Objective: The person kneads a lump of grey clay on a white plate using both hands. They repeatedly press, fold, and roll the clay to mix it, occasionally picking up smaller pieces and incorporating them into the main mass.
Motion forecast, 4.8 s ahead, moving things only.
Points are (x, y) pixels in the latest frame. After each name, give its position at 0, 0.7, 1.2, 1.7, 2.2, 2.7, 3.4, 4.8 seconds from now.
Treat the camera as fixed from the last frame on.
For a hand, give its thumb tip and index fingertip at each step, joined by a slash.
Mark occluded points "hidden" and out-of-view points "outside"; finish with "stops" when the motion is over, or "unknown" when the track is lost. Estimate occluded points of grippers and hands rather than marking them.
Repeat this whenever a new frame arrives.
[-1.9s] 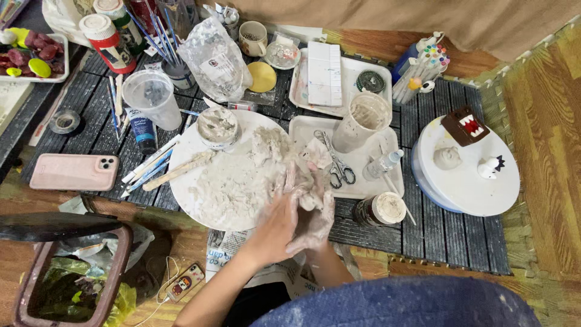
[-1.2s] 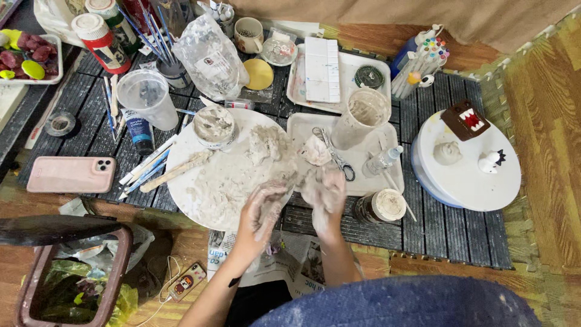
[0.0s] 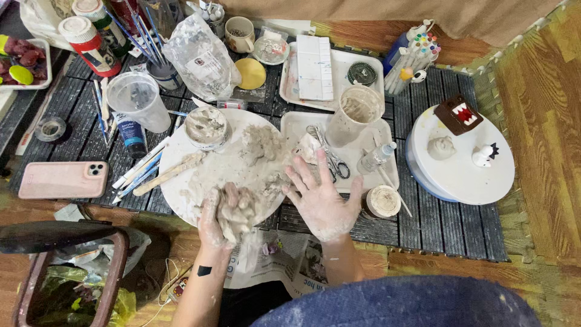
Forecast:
large kneaded lump of grey clay: (236, 213) (324, 188) (267, 198) (237, 194) (292, 185) (327, 180) (289, 192) (293, 202)
left hand: (211, 191)/(227, 204) (273, 230)/(260, 202) (251, 198)/(253, 166) (254, 197)/(237, 183) (298, 237)/(292, 215) (215, 259)/(223, 252) (264, 213)/(254, 182) (308, 245)/(286, 186)
right hand: (363, 176)/(317, 148) (338, 180)/(330, 168) (318, 233)/(299, 190) (349, 179)/(322, 167) (319, 176)/(293, 174) (319, 190)/(323, 166) (279, 234)/(293, 193) (313, 184)/(298, 178)

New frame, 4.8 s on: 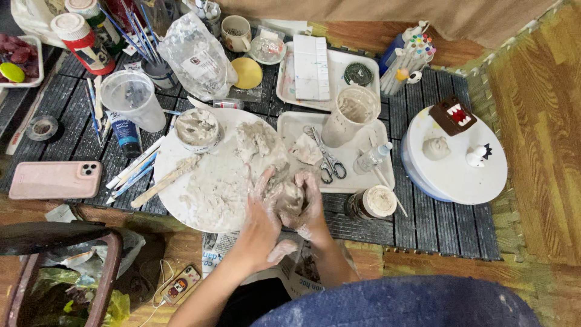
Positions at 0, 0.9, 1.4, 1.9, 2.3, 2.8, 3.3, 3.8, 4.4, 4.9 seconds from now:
large kneaded lump of grey clay: (289, 202) (230, 214) (232, 209) (256, 215) (251, 216) (207, 213) (281, 191) (287, 183) (266, 185) (290, 161)
left hand: (304, 245)/(281, 186) (212, 220)/(238, 216) (179, 210)/(214, 202) (260, 220)/(249, 215) (210, 224)/(235, 216) (143, 220)/(183, 206) (214, 178)/(231, 155) (194, 173)/(255, 135) (283, 192)/(270, 185) (270, 202)/(271, 163)
right hand: (308, 183)/(293, 177) (349, 179)/(312, 173) (324, 174)/(302, 182) (292, 189)/(278, 204) (322, 188)/(277, 202) (337, 170)/(300, 178) (292, 210)/(282, 193) (308, 176)/(290, 162) (302, 206)/(304, 154) (314, 167)/(301, 144)

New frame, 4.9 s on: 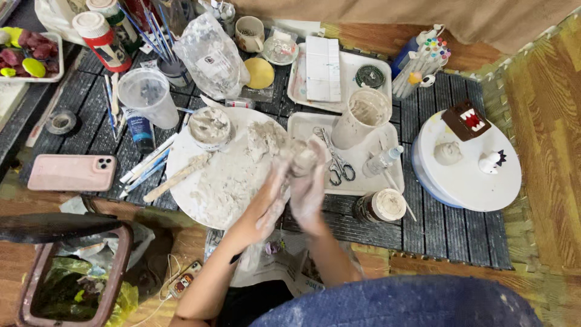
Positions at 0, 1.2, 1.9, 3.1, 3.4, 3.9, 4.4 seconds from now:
large kneaded lump of grey clay: (301, 161) (300, 186) (293, 194) (295, 190) (309, 208) (301, 194) (271, 176)
left hand: (281, 201)/(283, 162) (301, 210)/(294, 186) (300, 205)/(289, 198) (300, 217)/(293, 199) (318, 227)/(310, 212) (287, 184)/(300, 179) (251, 192)/(254, 170)
right hand: (325, 168)/(313, 145) (313, 158)/(309, 164) (311, 162)/(311, 157) (344, 150)/(318, 142) (353, 165)/(321, 159) (349, 216)/(312, 182) (353, 144)/(319, 131)

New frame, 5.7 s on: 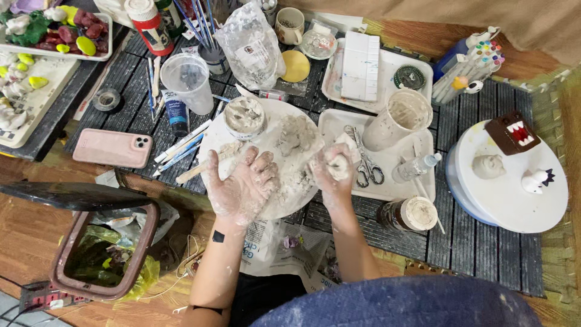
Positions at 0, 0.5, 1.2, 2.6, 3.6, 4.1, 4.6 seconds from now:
large kneaded lump of grey clay: (336, 166) (307, 179) (313, 179) (325, 187) (323, 176) (316, 183) (306, 183)
left hand: (209, 151)/(247, 159) (220, 153)/(262, 147) (225, 180)/(287, 146) (307, 221)/(306, 151) (250, 154)/(272, 148) (296, 181)/(296, 162) (282, 181)/(285, 151)
right hand: (312, 166)/(327, 159) (296, 192)/(317, 155) (334, 176)/(319, 144) (334, 177)/(329, 180) (361, 154)/(335, 146) (347, 155)/(328, 158) (339, 151)/(317, 146)

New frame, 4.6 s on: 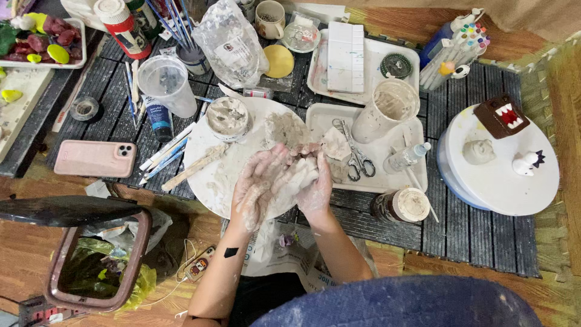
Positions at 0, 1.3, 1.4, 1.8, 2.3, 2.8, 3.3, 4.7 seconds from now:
large kneaded lump of grey clay: (292, 182) (284, 184) (283, 184) (281, 181) (268, 173) (260, 172) (260, 181) (265, 186)
left hand: (267, 182)/(268, 151) (225, 168)/(230, 195) (227, 164)/(231, 190) (219, 167)/(239, 169) (204, 172)/(249, 153) (256, 159)/(270, 161) (238, 163)/(244, 179) (267, 174)/(267, 170)
right hand: (324, 147)/(301, 143) (294, 168)/(284, 171) (295, 166)/(285, 169) (274, 172)/(265, 155) (259, 174)/(251, 159) (269, 173)/(265, 157) (275, 172)/(269, 164) (271, 177)/(270, 176)

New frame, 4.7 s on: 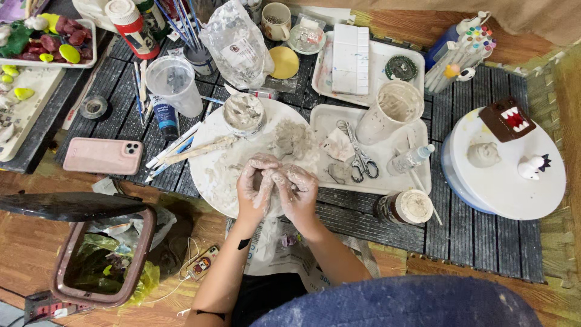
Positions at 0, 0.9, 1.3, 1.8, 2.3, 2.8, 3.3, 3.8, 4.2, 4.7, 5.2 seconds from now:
large kneaded lump of grey clay: (271, 184) (251, 181) (254, 175) (260, 191) (279, 220) (252, 207) (239, 174) (245, 162) (234, 163) (226, 162) (226, 164)
smaller rough lump of grey clay: (291, 139) (291, 139) (291, 139) (291, 139) (291, 139) (291, 139) (291, 140) (290, 140) (287, 143) (279, 146) (282, 151)
left hand: (273, 172)/(273, 168) (253, 193)/(240, 161) (265, 187)/(245, 161) (263, 198)/(248, 174) (288, 227)/(277, 201) (252, 204)/(245, 203) (234, 185)/(223, 167) (243, 174)/(230, 158) (234, 172)/(218, 162) (228, 176)/(210, 167) (229, 175)/(208, 168)
right hand: (277, 175)/(275, 174) (263, 190)/(264, 166) (273, 184)/(271, 161) (275, 199)/(274, 178) (294, 218)/(295, 213) (316, 189)/(324, 176) (288, 157)/(293, 120) (293, 148)/(293, 132) (288, 162)/(303, 108) (293, 152)/(275, 131) (282, 153)/(288, 125)

